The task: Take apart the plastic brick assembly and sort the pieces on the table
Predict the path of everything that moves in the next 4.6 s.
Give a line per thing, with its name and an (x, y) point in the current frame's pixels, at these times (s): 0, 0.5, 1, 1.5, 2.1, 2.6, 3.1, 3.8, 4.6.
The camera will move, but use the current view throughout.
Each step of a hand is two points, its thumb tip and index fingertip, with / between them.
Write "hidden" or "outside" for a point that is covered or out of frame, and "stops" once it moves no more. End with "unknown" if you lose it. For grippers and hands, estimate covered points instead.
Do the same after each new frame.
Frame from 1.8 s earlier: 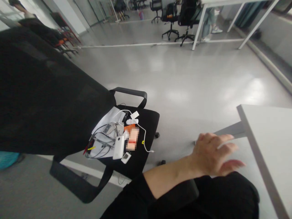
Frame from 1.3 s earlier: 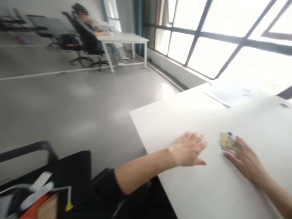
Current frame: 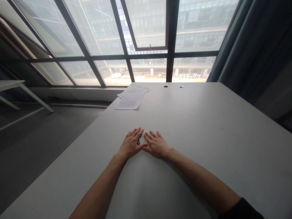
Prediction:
pile of small plastic bricks: (141, 139) (140, 140) (139, 137) (135, 139) (135, 139) (138, 136) (174, 138) (172, 141) (172, 140)
left hand: (146, 144)/(144, 130) (144, 141)/(143, 132) (141, 138)/(140, 131) (113, 131)/(111, 119) unknown
right hand: (142, 148)/(143, 135) (147, 151)/(147, 142) (160, 152)/(158, 145) (277, 154)/(237, 138) outside/(187, 172) (201, 179)/(194, 167) (178, 159)/(182, 139) (171, 153)/(170, 129) (170, 148)/(172, 129)

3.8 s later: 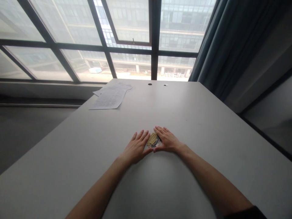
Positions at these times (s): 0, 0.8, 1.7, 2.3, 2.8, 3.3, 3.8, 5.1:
long tan studded plate: hidden hidden hidden (144, 136) (144, 136) (145, 136) (152, 151) (154, 156)
left hand: (153, 149)/(151, 134) (149, 141)/(151, 133) (145, 138)/(147, 133) (146, 139)/(146, 133) (146, 139)/(143, 135) (143, 137)/(144, 137) (149, 151)/(150, 151) (155, 161)/(153, 147)
right hand: (153, 153)/(153, 129) (152, 148)/(155, 128) (150, 142)/(154, 127) (158, 141)/(163, 128) (166, 142)/(165, 136) (165, 142)/(163, 137) (157, 148)/(156, 150) (156, 155)/(158, 152)

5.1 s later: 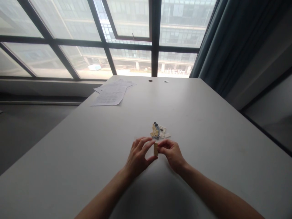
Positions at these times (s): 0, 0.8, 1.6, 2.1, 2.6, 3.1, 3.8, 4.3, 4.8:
pile of small plastic bricks: (159, 131) (159, 131) (153, 129) (153, 128) (151, 128) (153, 130) (151, 129) (151, 131) (151, 131)
long tan studded plate: (156, 149) (146, 153) (145, 150) stops
left hand: (156, 155)/(155, 141) (146, 160)/(146, 146) (148, 156)/(148, 143) (152, 148)/(150, 135) (148, 160)/(147, 142) (145, 155)/(147, 144) stops
right hand: (157, 149)/(159, 146) (163, 138)/(162, 135) (155, 137)/(151, 135) (157, 140)/(153, 139) (153, 132)/(151, 130) (160, 129)/(156, 126) (157, 135)/(156, 131) (154, 132)/(153, 124) (154, 133)/(152, 126)

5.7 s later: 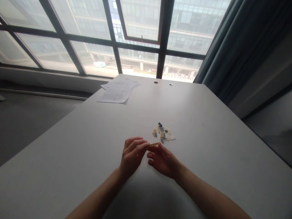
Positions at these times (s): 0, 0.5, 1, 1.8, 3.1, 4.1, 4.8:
narrow tan studded plate: (153, 144) (158, 148) (154, 150) (152, 150) stops
narrow tan studded plate: (159, 130) (159, 130) (159, 130) (159, 130) (159, 128) (153, 150) (153, 155)
left hand: (146, 147)/(149, 145) (147, 149)/(147, 141) (148, 156)/(150, 144) (148, 155)/(150, 145) (147, 151)/(149, 142) (148, 147)/(150, 146) (149, 151)/(151, 151)
right hand: (160, 142)/(151, 146) (158, 154)/(155, 142) (154, 157)/(153, 144) (153, 156)/(152, 145) (158, 131)/(158, 126) (156, 152)/(150, 147) (153, 163)/(150, 149)

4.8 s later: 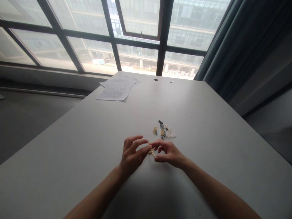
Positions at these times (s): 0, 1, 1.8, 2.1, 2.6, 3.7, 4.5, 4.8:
small tan brick: (155, 129) (155, 129) (155, 129) (155, 129) (155, 129) (151, 143) (152, 147) (153, 146)
left hand: (149, 149)/(151, 148) (149, 152)/(151, 150) (149, 152)/(152, 150) (148, 150)/(151, 145) (148, 149)/(151, 146) (148, 145)/(150, 141) (150, 148)/(150, 147) (148, 147)/(150, 144)
right hand: (153, 160)/(150, 147) (156, 153)/(154, 142) (156, 153)/(154, 142) (161, 138)/(159, 130) (157, 130)/(154, 129) (154, 140)/(150, 144) (151, 151)/(151, 146) (154, 149)/(153, 144)

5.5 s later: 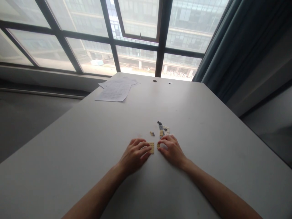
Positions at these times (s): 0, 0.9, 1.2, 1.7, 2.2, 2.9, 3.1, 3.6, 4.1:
small tan brick: (158, 146) (168, 131) stops
short tan studded plate: (162, 133) (162, 133) (161, 133) (158, 133) (153, 146) (152, 149) stops
right hand: (159, 148)/(158, 144) (168, 133)/(168, 129) (161, 136)/(161, 130) (158, 137)/(157, 134) (158, 142)/(153, 146) (154, 151)/(153, 149) (153, 153)/(154, 146) (153, 154)/(153, 146) (155, 155)/(156, 147)

